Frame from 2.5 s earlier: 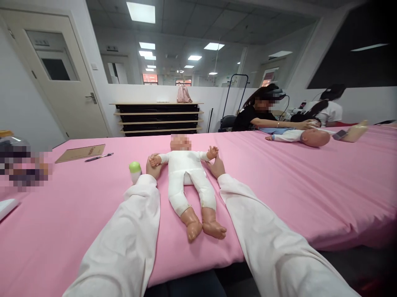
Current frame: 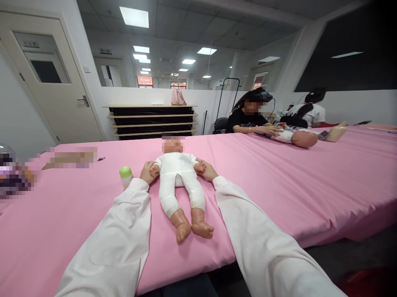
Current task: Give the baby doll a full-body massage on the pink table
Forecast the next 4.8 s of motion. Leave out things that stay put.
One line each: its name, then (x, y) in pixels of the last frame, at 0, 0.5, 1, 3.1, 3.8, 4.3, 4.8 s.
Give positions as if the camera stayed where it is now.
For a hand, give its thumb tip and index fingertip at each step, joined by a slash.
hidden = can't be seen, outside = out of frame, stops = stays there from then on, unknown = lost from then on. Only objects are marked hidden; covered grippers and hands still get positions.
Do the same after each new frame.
right hand: (195, 170)/(195, 159) (204, 155)/(209, 148) (187, 152)/(187, 141) (206, 156)/(210, 155) (180, 158)/(173, 153) unknown

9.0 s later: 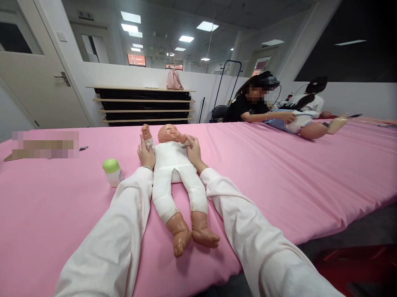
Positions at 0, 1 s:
left hand: (150, 147)/(140, 135) (139, 146)/(125, 142)
right hand: (189, 145)/(186, 135) (204, 144)/(212, 140)

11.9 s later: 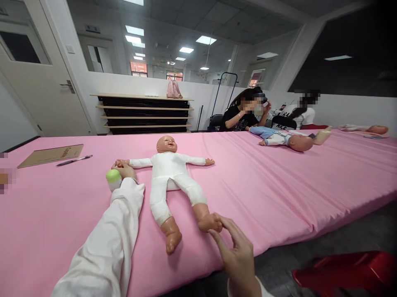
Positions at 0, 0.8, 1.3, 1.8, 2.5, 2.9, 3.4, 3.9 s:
baby doll with white cloth body: (170, 175) (172, 172) (171, 173) (172, 172) (171, 171) (170, 168) (171, 172) (171, 165)
left hand: (122, 162)/(119, 162) (171, 155)/(174, 154) (133, 148)/(129, 144) (129, 146)/(127, 146) (169, 154)/(172, 152) (152, 147)/(153, 139) (128, 153)/(121, 150) (166, 149)/(169, 145)
right hand: (213, 228)/(213, 219) (156, 192)/(155, 194) (209, 213)/(201, 204) (218, 221)/(209, 215) (158, 185)/(152, 187) (197, 191)/(186, 185) (220, 220)/(210, 215) (164, 174)/(160, 179)

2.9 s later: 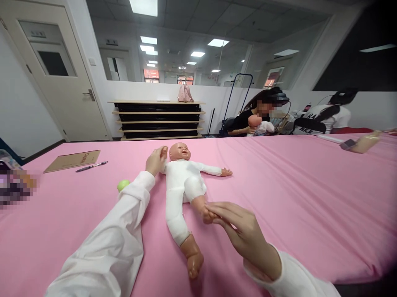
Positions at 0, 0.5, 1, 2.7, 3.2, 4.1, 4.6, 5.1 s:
left hand: (165, 155)/(165, 147) (141, 161)/(133, 158) (178, 158)/(181, 154) (177, 158)/(178, 157) unknown
right hand: (218, 215)/(206, 209) (247, 254)/(234, 246) (179, 190)/(175, 196) (179, 212)/(176, 215) (245, 267)/(236, 252) (231, 205)/(224, 199) (210, 162)/(202, 163) (215, 148)/(212, 144)

